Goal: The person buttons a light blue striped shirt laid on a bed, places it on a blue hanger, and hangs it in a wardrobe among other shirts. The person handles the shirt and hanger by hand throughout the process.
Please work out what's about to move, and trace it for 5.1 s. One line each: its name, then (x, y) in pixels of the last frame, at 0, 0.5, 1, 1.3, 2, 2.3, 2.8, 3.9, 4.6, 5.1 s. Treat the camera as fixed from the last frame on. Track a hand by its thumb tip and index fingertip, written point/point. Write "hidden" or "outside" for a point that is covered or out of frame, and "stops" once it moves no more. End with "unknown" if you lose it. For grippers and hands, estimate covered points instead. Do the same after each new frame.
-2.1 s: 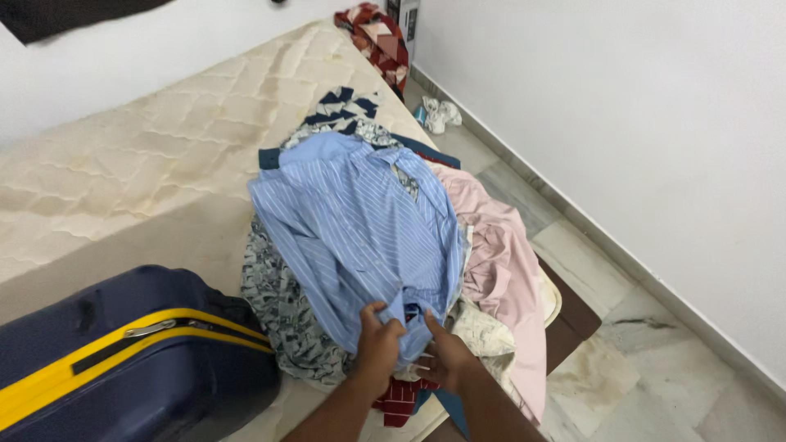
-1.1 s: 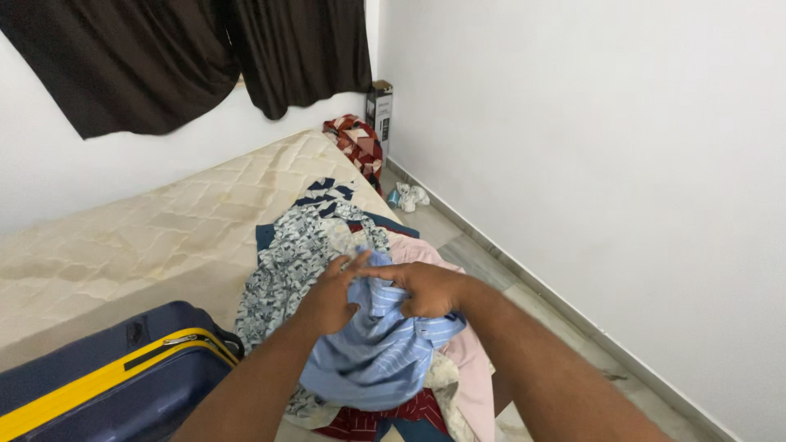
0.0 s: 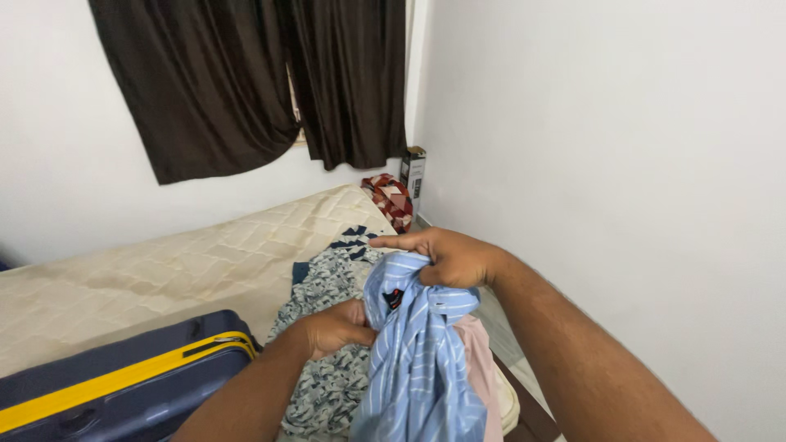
light blue striped shirt: (415, 362) (352, 360) (251, 401) outside outside outside (108, 389) (155, 388) (180, 416) (172, 412)
left hand: (385, 344)/(400, 333) (299, 322)/(300, 326) (140, 322)/(153, 349) (53, 407)/(57, 368) outside outside outside (126, 378)/(120, 379) (182, 378)/(182, 383) (177, 375)/(180, 381)
right hand: (429, 284)/(370, 244) (392, 315)/(367, 290) (284, 286)/(294, 282) (197, 316)/(226, 307) (132, 366)/(152, 349) (170, 360)/(130, 335) (198, 265)/(205, 256) (174, 373)/(182, 364) (192, 380)/(189, 377) (185, 378)/(186, 379)

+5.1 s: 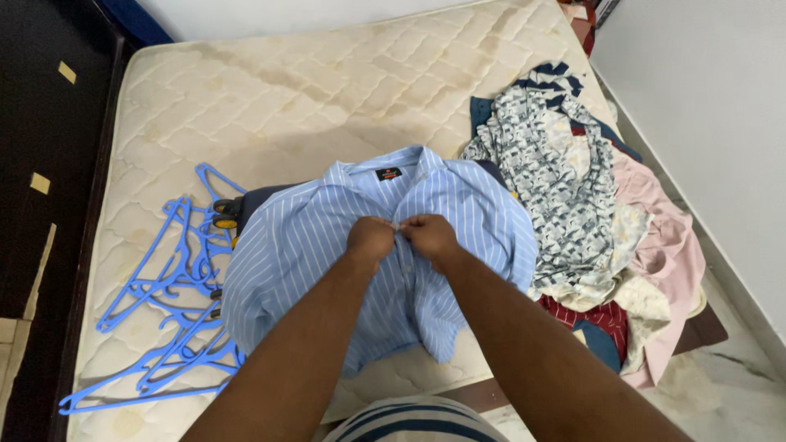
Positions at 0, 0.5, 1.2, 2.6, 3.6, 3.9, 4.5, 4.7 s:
light blue striped shirt: (391, 258) (391, 257) (395, 259) (406, 251) stops
left hand: (394, 226)/(394, 231) (392, 229)/(395, 236) (401, 231)/(395, 225) (278, 221)/(239, 211) (411, 218)/(408, 223) (408, 221)/(409, 222) (410, 223)/(411, 225) (411, 228)/(412, 223)
right hand: (403, 231)/(401, 231) (399, 231)/(400, 236) (398, 218)/(397, 226) (482, 174)/(511, 151) (417, 220)/(409, 216) (411, 221)/(413, 226) (414, 223)/(414, 230) (417, 227)/(413, 228)

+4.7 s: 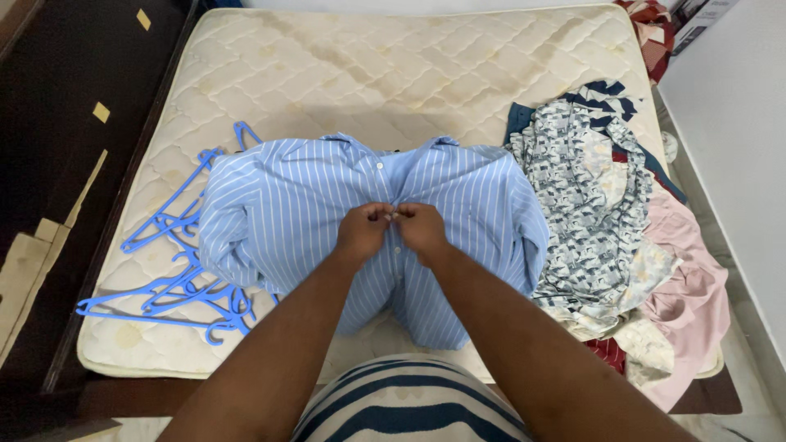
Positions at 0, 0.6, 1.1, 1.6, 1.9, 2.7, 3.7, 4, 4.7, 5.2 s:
left hand: (388, 218)/(392, 212) (260, 225)/(214, 222) (229, 189)/(214, 189) (321, 189)/(317, 184) (380, 194)/(377, 192) (393, 209)/(394, 213) (324, 216)/(298, 200) (265, 224)/(256, 231) (310, 193)/(271, 169) (396, 217)/(387, 220)
right hand: (396, 218)/(393, 218) (503, 229)/(546, 222) (539, 186)/(545, 193) (437, 192)/(445, 184) (404, 195)/(401, 192) (399, 209)/(398, 211) (443, 215)/(440, 215) (493, 229)/(532, 222) (461, 207)/(489, 184) (402, 223)/(397, 218)

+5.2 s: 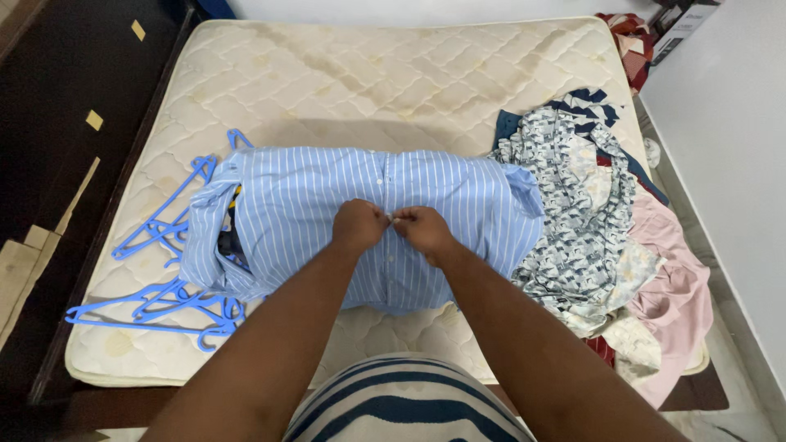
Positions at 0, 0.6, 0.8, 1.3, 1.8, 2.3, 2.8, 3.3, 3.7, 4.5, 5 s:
left hand: (389, 219)/(380, 222) (385, 222)/(384, 223) (388, 222)/(386, 222) (319, 213)/(313, 205) (252, 219)/(246, 230) (220, 140)/(217, 141) (340, 193)/(336, 188) (395, 207)/(389, 210) (392, 213)/(393, 214) (383, 221)/(380, 209) (285, 208)/(234, 196)
right hand: (395, 224)/(390, 220) (395, 221)/(396, 230) (395, 222)/(397, 228) (433, 221)/(440, 211) (510, 228)/(519, 236) (543, 170)/(547, 177) (436, 199)/(438, 199) (403, 210)/(399, 212) (396, 212)/(397, 218) (409, 218)/(407, 211) (494, 206)/(526, 207)

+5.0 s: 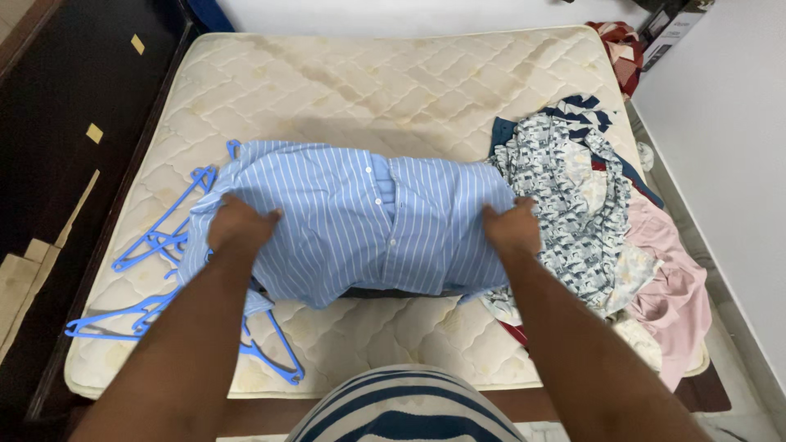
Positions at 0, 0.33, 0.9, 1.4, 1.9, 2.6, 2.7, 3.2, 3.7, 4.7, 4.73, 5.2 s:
light blue striped shirt: (368, 226) (370, 226) (365, 222) (365, 222) (371, 223) (368, 224) (368, 220) (360, 222) (381, 236) (363, 244) (362, 244) (370, 251)
left hand: (279, 216)/(230, 205) (261, 222)/(247, 219) (290, 205)/(267, 195) (384, 226)/(373, 226) (388, 229)/(386, 236) (386, 232)/(388, 232) (387, 237)/(388, 228) (383, 221)/(381, 218) (388, 210)/(357, 187) (332, 230)/(317, 218) (332, 236)/(315, 223) (295, 285)/(285, 275)
right hand: (484, 210)/(516, 210) (493, 210)/(512, 216) (450, 201)/(464, 187) (397, 227)/(392, 226) (393, 228)/(392, 236) (391, 222)/(391, 235) (392, 218)/(394, 235) (464, 181)/(459, 187) (523, 297)/(522, 309) (447, 244)/(447, 219) (448, 241)/(448, 222) (505, 269)/(510, 271)

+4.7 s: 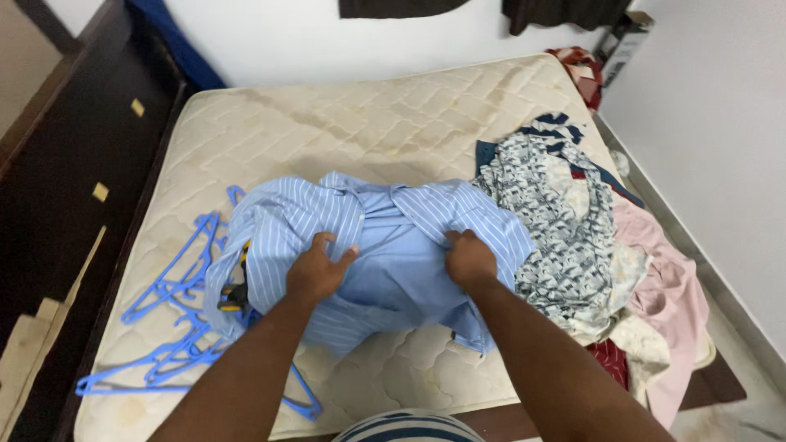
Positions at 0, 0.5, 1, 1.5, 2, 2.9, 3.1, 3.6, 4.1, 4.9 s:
light blue striped shirt: (375, 260) (383, 266) (398, 265) (394, 267) (385, 277) (326, 399) (302, 425) outside (316, 403) (384, 325)
left hand: (347, 254)/(329, 245) (315, 305)/(304, 297) (374, 257)/(362, 233) (362, 235)/(345, 225) (258, 214)/(266, 209) (201, 357)/(198, 367) (163, 379)/(167, 387) (142, 395)/(150, 394) (180, 303)/(183, 295) (251, 237)/(247, 235)
right hand: (454, 250)/(451, 233) (509, 271)/(513, 274) (473, 251)/(482, 242) (451, 254)/(460, 234) (464, 216)/(461, 203) (409, 279)/(408, 261) (384, 295)/(391, 280) (374, 316)/(381, 310) (473, 257)/(483, 247) (490, 194)/(493, 201)

